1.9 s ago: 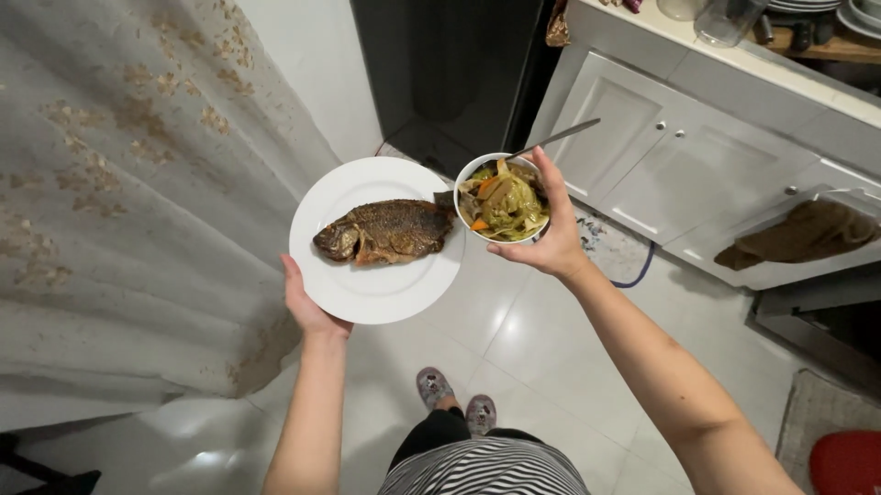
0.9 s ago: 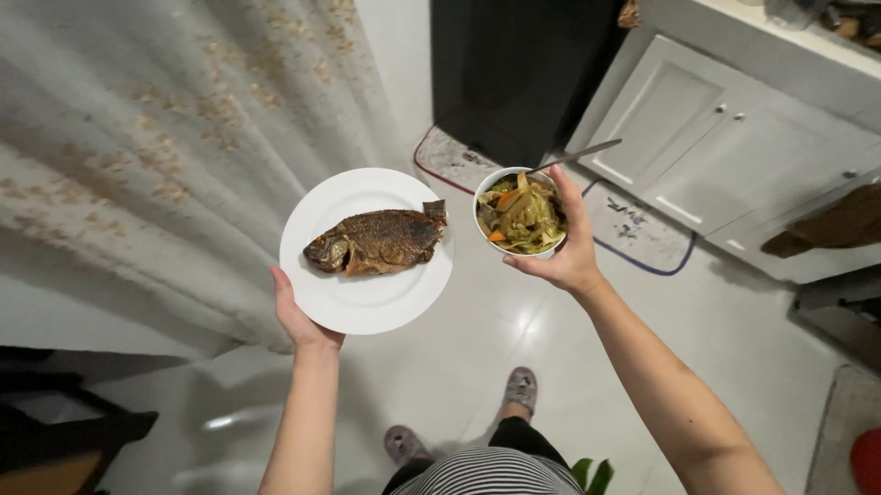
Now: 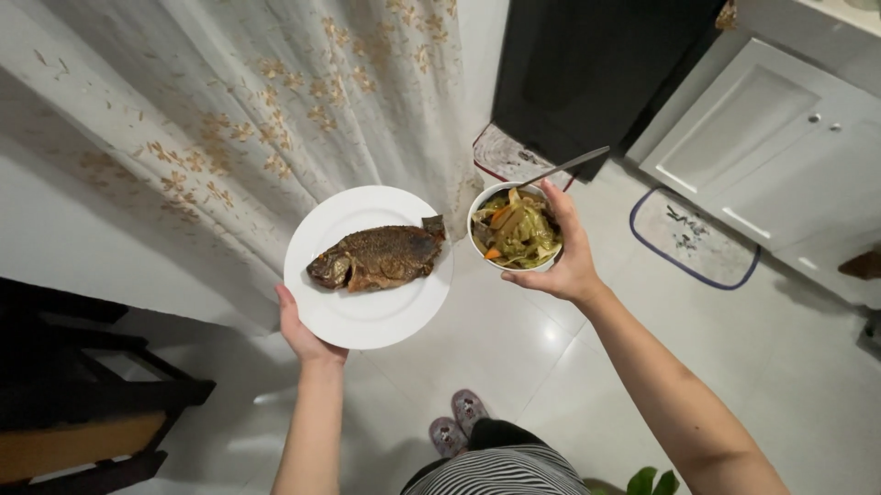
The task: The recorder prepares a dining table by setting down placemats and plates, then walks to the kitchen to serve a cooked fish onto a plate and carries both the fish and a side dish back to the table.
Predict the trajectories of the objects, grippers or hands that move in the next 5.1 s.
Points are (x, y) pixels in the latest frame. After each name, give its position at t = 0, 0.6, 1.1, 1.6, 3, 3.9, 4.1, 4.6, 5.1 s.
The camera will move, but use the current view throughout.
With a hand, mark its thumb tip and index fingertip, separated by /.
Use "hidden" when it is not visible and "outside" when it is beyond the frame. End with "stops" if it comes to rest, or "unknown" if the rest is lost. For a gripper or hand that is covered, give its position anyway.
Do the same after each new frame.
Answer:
white plate with fried fish: (368, 267) (330, 255) (229, 290) (180, 337) (55, 438) outside outside outside outside
bowl of vegetables with spoon: (515, 227) (452, 204) (317, 254) (234, 307) (31, 412) outside outside outside outside
left hand: (276, 290)/(306, 259) (238, 276)/(271, 247) (122, 299)/(174, 273) (77, 341)/(130, 317) outside outside outside outside outside
right hand: (507, 277)/(545, 182) (447, 252)/(487, 146) (309, 304)/(355, 198) (225, 359)/(272, 251) (37, 471)/(50, 348) outside outside outside outside

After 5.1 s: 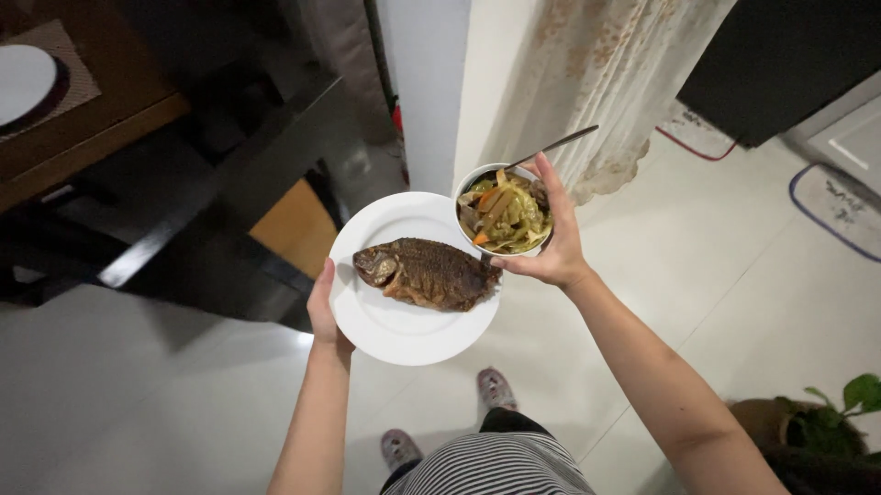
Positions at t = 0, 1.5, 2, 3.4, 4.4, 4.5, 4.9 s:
white plate with fried fish: (414, 278) (297, 365) (195, 413) outside outside outside outside
bowl of vegetables with spoon: (504, 210) (281, 345) (106, 426) outside outside outside outside
left hand: (328, 262)/(362, 248) (192, 361)/(238, 337) (73, 412)/(134, 379) outside outside outside outside
right hand: (494, 263)/(539, 154) (347, 361)/(369, 239) (229, 420)/(250, 297) outside outside outside outside

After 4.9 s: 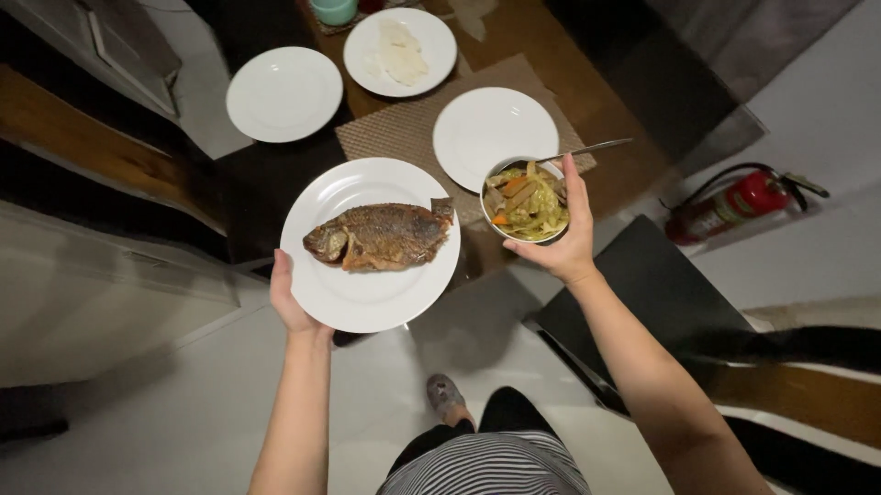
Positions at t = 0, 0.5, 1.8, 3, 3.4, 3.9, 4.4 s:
white plate with fried fish: (370, 245) (317, 203) (292, 156) (328, 180) (371, 170) (431, 153) (505, 78)
bowl of vegetables with spoon: (526, 201) (462, 136) (403, 103) stops
left hand: (279, 249)/(314, 221) (224, 214)/(257, 187) (208, 159)/(233, 145) (237, 185)/(268, 162) (283, 179)/(312, 154) (353, 156)/(380, 137) (390, 100)/(425, 110)
right hand: (506, 243)/(570, 152) (448, 177)/(490, 84) (397, 133)/(416, 57) (443, 127)/(439, 116) (454, 169)/(450, 141) (502, 172)/(509, 141) (567, 106)/(579, 79)

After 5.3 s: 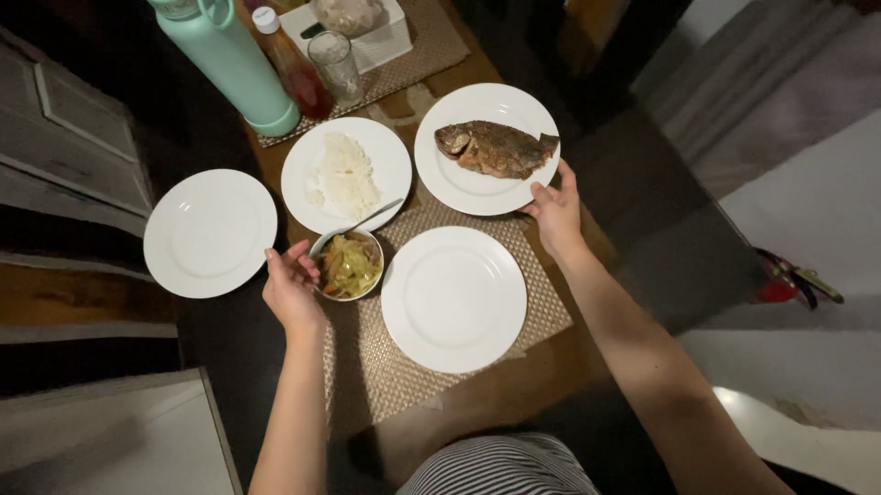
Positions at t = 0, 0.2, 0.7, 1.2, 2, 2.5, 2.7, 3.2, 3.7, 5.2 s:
white plate with fried fish: (487, 148) (483, 141) (471, 135) (465, 123) stops
woven tan placemat: (427, 305) (427, 305) (427, 305) (427, 305) (427, 305) (419, 306) (419, 304) (421, 304) (438, 306) (450, 293)
left hand: (266, 251)/(306, 247) (264, 246)/(302, 240) (248, 253)/(281, 244) (253, 267)/(277, 256) (292, 316)/(276, 319) (297, 337)/(295, 340) (296, 336)/(300, 334) (306, 339)/(301, 337) (324, 344)/(311, 334) (339, 286)/(335, 275)
right hand: (535, 182)/(553, 158) (527, 172)/(545, 149) (512, 166)/(530, 147) (507, 152)/(518, 142) (523, 221)/(532, 208) (535, 256)/(542, 242) (532, 262)/(541, 240) (537, 265)/(544, 249) (555, 262)/(563, 244) (443, 295)/(472, 214)

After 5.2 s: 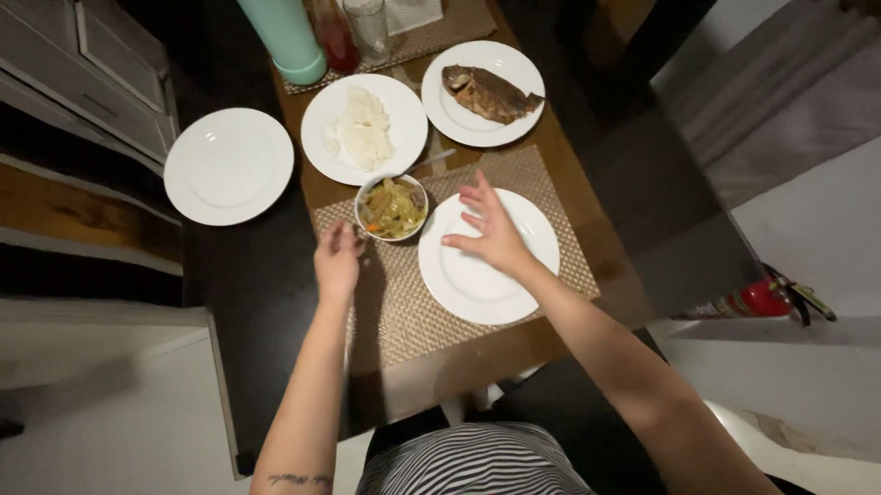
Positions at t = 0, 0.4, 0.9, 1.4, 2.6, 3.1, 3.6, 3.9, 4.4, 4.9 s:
bowl of vegetables with spoon: (391, 208) (392, 205) (393, 203) (403, 188) (446, 160) stops
left hand: (347, 229)/(344, 220) (356, 221)/(360, 208) (357, 214)/(362, 204) (367, 197)/(372, 189) (408, 180)/(406, 173) (416, 229)/(420, 221) (417, 258)/(416, 239) (413, 258)/(412, 243) (405, 256)/(404, 243) (391, 318)/(391, 304)
right hand: (446, 241)/(483, 170) (411, 230)/(450, 160) (419, 233)/(444, 154) (430, 215)/(455, 142) (490, 176)/(500, 133) (537, 207)/(533, 193) (545, 231)/(540, 208) (547, 233)/(540, 212) (555, 245)/(549, 226) (545, 322)/(541, 302)

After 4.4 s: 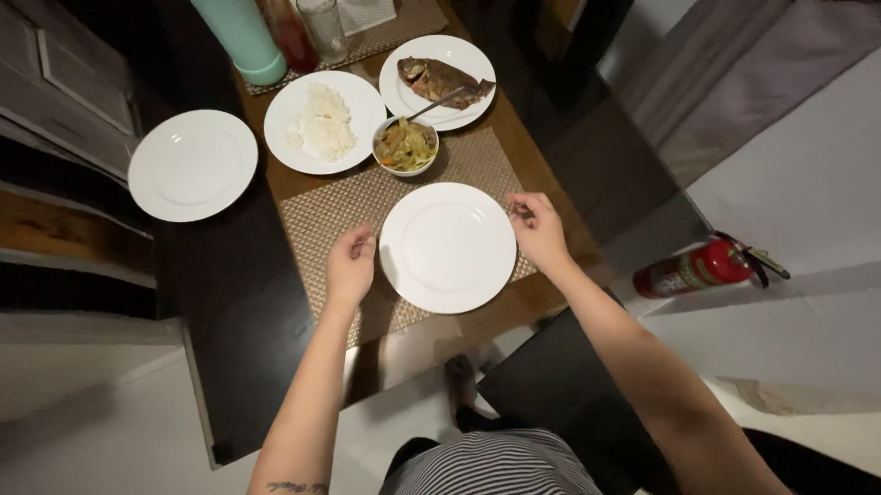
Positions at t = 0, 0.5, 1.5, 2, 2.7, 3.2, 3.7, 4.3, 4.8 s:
left hand: (370, 239)/(369, 228) (358, 297)/(358, 285) (427, 458)/(431, 437) outside outside outside outside outside outside
right hand: (512, 217)/(505, 200) (506, 288)/(500, 269) (571, 491)/(569, 473) outside outside outside outside outside outside

